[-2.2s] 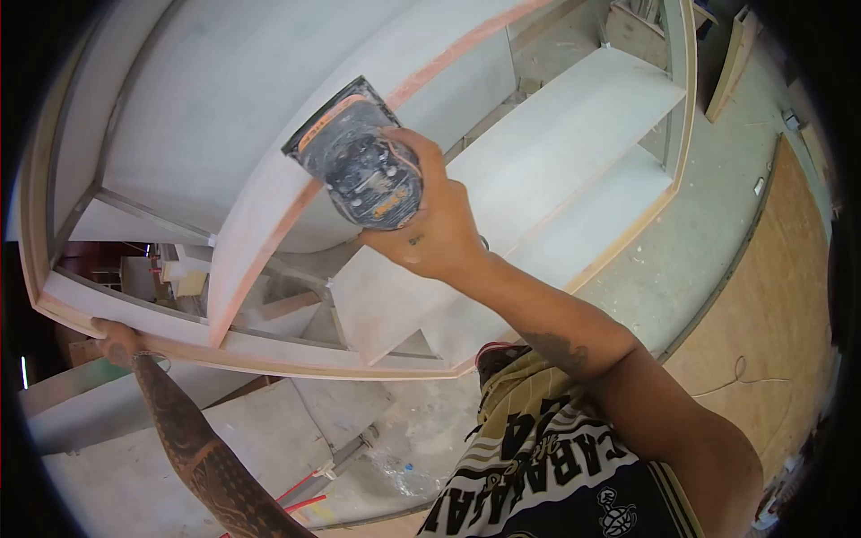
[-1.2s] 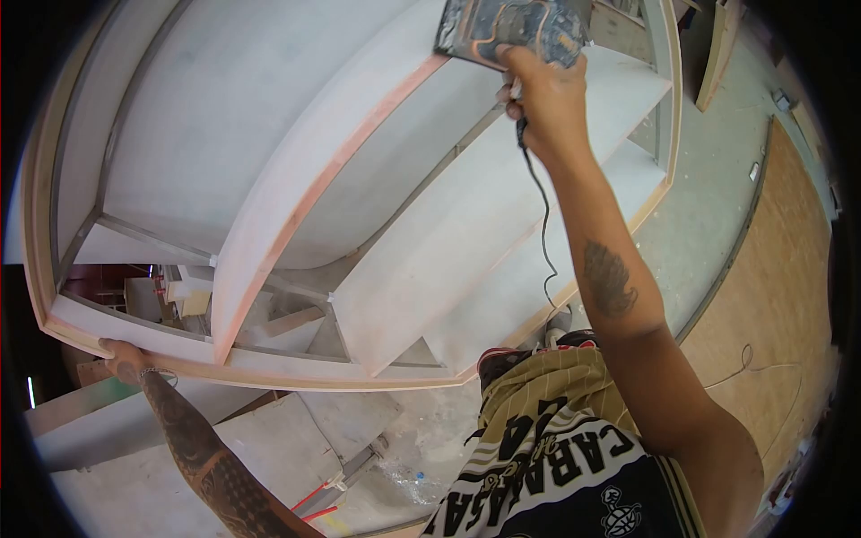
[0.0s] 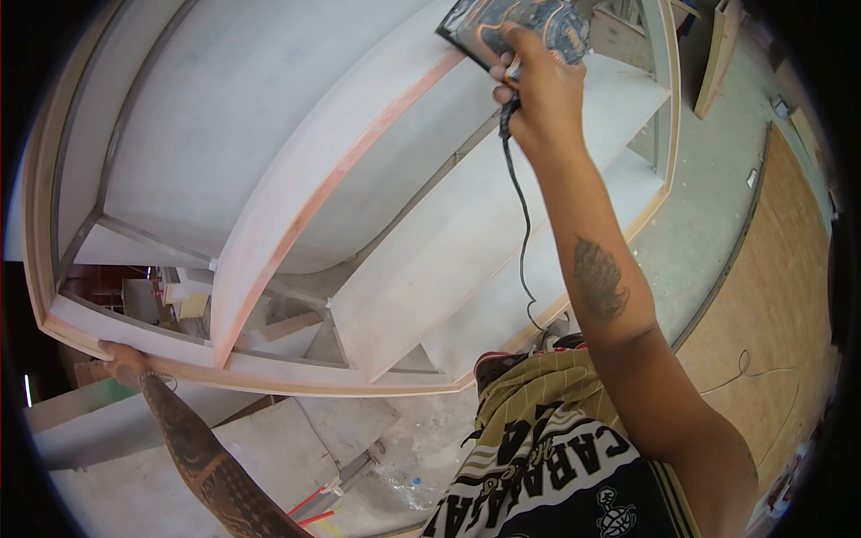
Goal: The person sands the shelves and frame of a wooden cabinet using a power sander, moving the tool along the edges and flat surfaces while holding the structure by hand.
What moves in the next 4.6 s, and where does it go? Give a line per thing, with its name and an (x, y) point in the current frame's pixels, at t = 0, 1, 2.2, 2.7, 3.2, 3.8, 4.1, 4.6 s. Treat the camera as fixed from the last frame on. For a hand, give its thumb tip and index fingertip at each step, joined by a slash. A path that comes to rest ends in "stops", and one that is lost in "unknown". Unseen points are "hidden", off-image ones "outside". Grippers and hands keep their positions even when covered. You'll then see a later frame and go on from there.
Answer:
dusty gray and orange power sander: (514, 24) (508, 28) (514, 25) (509, 26) (497, 37) (378, 154) (474, 55) (522, 32)
right hand: (508, 29)/(511, 36) (500, 32)/(506, 43) (501, 21)/(505, 28) (499, 23)/(502, 31) (481, 39)/(484, 48) (345, 201)/(410, 163) (455, 60)/(469, 68) (523, 19)/(521, 29)

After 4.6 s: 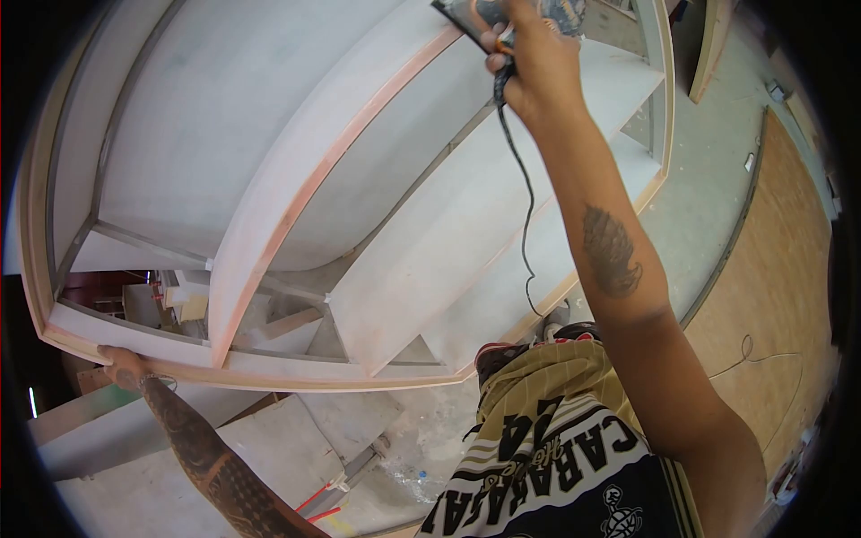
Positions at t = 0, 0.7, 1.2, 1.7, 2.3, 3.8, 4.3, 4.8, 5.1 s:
dusty gray and orange power sander: (506, 13) (440, 47) (360, 134) (501, 27) (375, 130) (474, 30) (478, 20) (438, 49) (412, 73)
right hand: (506, 1)/(504, 11) (425, 57)/(429, 68) (323, 169)/(391, 147) (501, 2)/(499, 17) (343, 164)/(399, 145) (467, 27)/(466, 34) (467, 16)/(471, 27) (418, 56)/(435, 60) (387, 90)/(427, 90)

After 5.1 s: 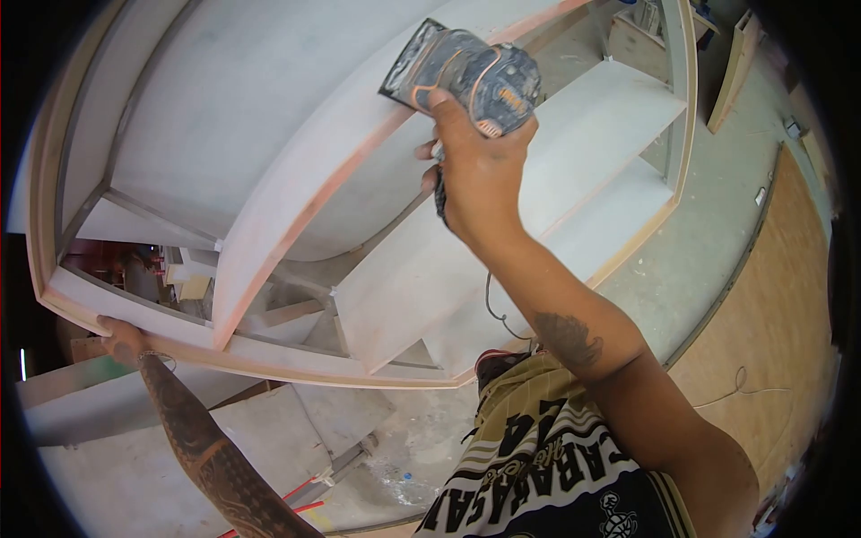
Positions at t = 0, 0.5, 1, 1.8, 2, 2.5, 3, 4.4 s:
dusty gray and orange power sander: (463, 78) (553, 29) (408, 129) (571, 21) (585, 17) (461, 87) (506, 53) (436, 94)
right hand: (440, 91)/(473, 97) (556, 23)/(552, 32) (373, 162)/(440, 142) (582, 2)/(576, 12) (592, 4)/(588, 12) (434, 105)/(474, 113) (500, 54)/(499, 63) (409, 110)/(459, 110)

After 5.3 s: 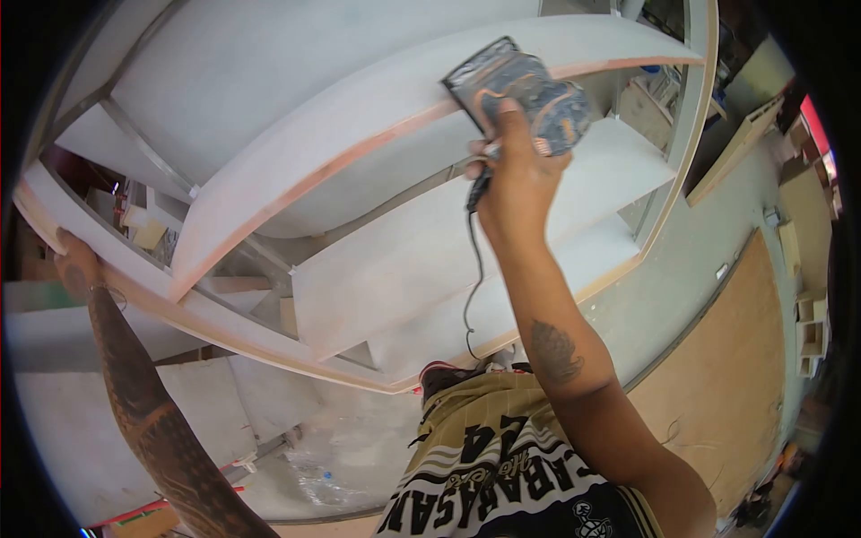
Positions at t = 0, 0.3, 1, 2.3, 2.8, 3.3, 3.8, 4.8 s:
dusty gray and orange power sander: (518, 97) (591, 80) (471, 106) (408, 148) (572, 85) (567, 87) (373, 190) (411, 173)
left hand: (63, 225)/(64, 253) (62, 226)/(62, 253) (63, 220)/(62, 239) (62, 221)/(62, 244) (58, 226)/(65, 250) (65, 219)/(60, 244) (68, 216)/(62, 239) (65, 216)/(63, 234)
right hand: (508, 102)/(513, 109) (607, 76)/(600, 84) (466, 118)/(480, 119) (386, 189)/(445, 166) (580, 98)/(595, 101) (569, 111)/(583, 109) (378, 246)/(410, 180) (410, 233)/(451, 179)

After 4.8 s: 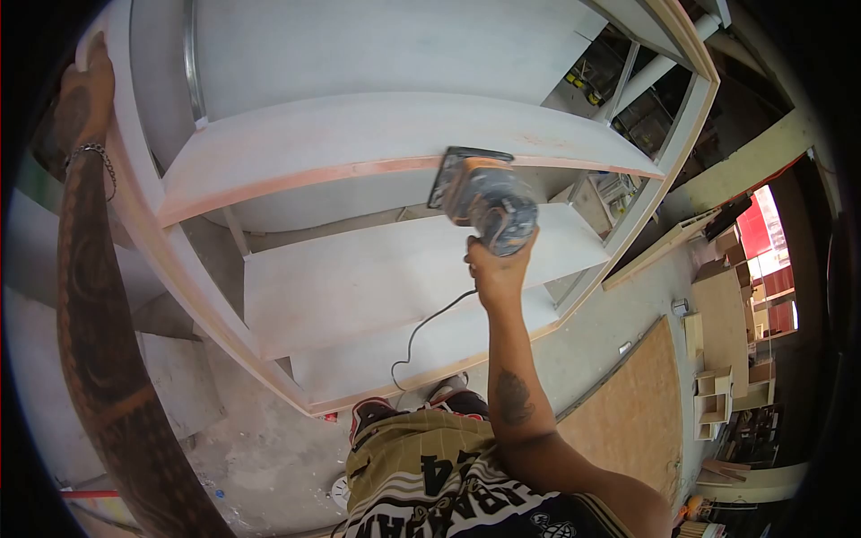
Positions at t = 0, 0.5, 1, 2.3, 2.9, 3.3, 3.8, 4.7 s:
dusty gray and orange power sander: (484, 198) (400, 208) (397, 207) (470, 207) (481, 204) (438, 209) (473, 198) (493, 195)
right hand: (470, 243)/(509, 214) (388, 265)/(438, 205) (382, 272)/(431, 205) (456, 261)/(497, 208) (466, 259)/(505, 207) (428, 273)/(460, 208) (461, 258)/(495, 199) (478, 250)/(512, 196)

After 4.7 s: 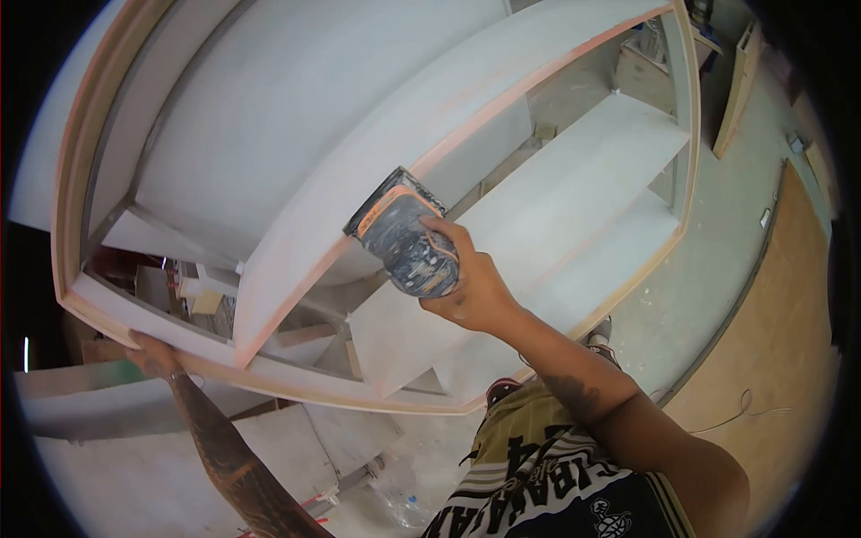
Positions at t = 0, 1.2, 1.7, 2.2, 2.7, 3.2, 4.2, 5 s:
dusty gray and orange power sander: (405, 235) (594, 84) (545, 120) (614, 71) (542, 124) (593, 80) (594, 60) (544, 111)
left hand: (130, 328)/(131, 345) (343, 181)/(332, 196) (333, 188)/(324, 204) (338, 186)/(328, 200) (338, 190)/(329, 202) (334, 192)/(325, 202) stops
right hand: (423, 297)/(427, 219) (603, 125)/(615, 91) (565, 177)/(565, 106) (619, 104)/(630, 83) (561, 184)/(563, 111) (600, 125)/(610, 76) (588, 76)/(603, 79) (534, 153)/(564, 110)

